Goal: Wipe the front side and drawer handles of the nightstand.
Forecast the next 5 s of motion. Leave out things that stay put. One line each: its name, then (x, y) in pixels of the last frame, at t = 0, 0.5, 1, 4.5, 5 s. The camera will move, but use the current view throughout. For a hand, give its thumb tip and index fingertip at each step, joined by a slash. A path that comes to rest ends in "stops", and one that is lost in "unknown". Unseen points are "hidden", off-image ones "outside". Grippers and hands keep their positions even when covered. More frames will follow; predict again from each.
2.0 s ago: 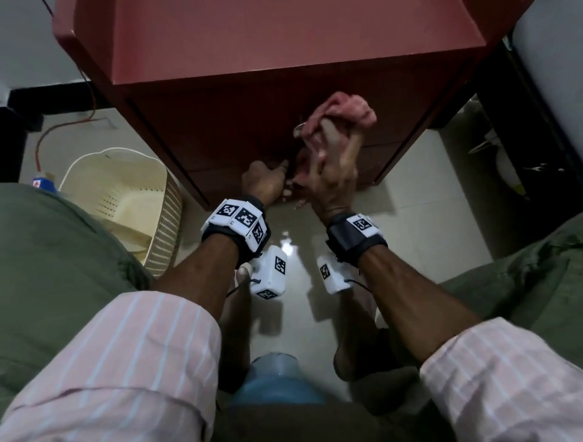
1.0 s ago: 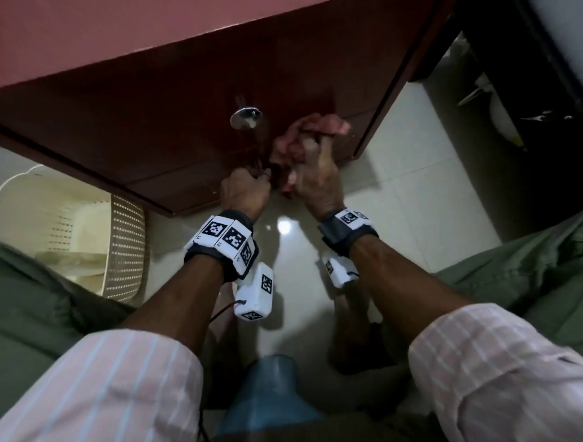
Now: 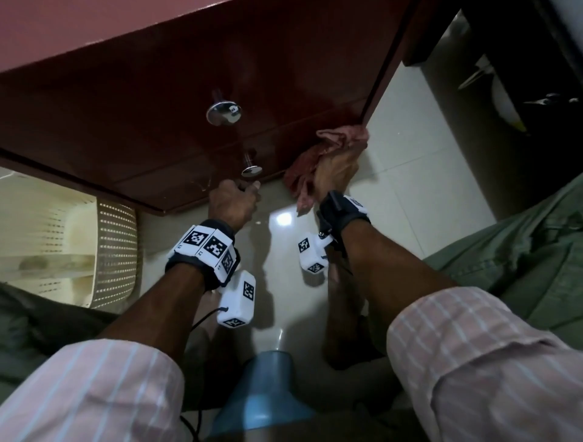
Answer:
pink rag: (317, 157) (284, 186) (308, 175) (213, 195) (281, 160)
left hand: (256, 181)/(258, 194) (249, 182)/(246, 196) (236, 186)/(238, 200) (207, 243)/(209, 244) (219, 235)/(222, 238)
right hand: (344, 138)/(344, 136) (313, 161)/(317, 164) (329, 144)/(324, 143) (236, 214)/(223, 207) (300, 182)/(286, 175)

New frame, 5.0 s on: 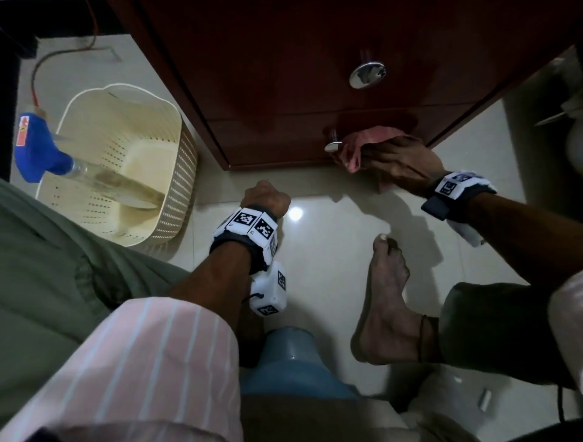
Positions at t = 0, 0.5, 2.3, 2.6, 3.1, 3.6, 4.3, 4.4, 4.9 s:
pink rag: (364, 144) (324, 167) (313, 154) (308, 163) (315, 167) (314, 167) (310, 180) stops
right hand: (377, 170)/(363, 161) (336, 176)/(328, 164) (330, 159)/(356, 138) (324, 158)/(335, 154) (317, 151)/(307, 145) (320, 159)/(328, 164) (316, 149)/(318, 148) (319, 154)/(321, 152) (315, 145)/(311, 150)

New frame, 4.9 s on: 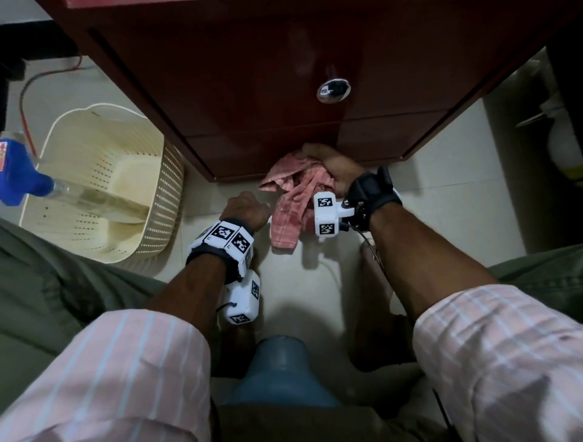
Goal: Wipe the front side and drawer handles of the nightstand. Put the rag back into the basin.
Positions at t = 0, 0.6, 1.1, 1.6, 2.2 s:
pink rag: (296, 190) (311, 157) (320, 213) (315, 192) (201, 168)
dark red drawer with chrome knob: (315, 142) (313, 145) (316, 161) (312, 148) (305, 153)
left hand: (269, 206)/(260, 213) (275, 198)/(266, 210) (259, 184)/(247, 202) (287, 169)/(263, 155) (165, 184)/(159, 179)
right hand: (295, 156)/(291, 161) (304, 169)/(302, 164) (318, 179)/(312, 171) (314, 171)/(309, 161) (202, 166)/(212, 165)

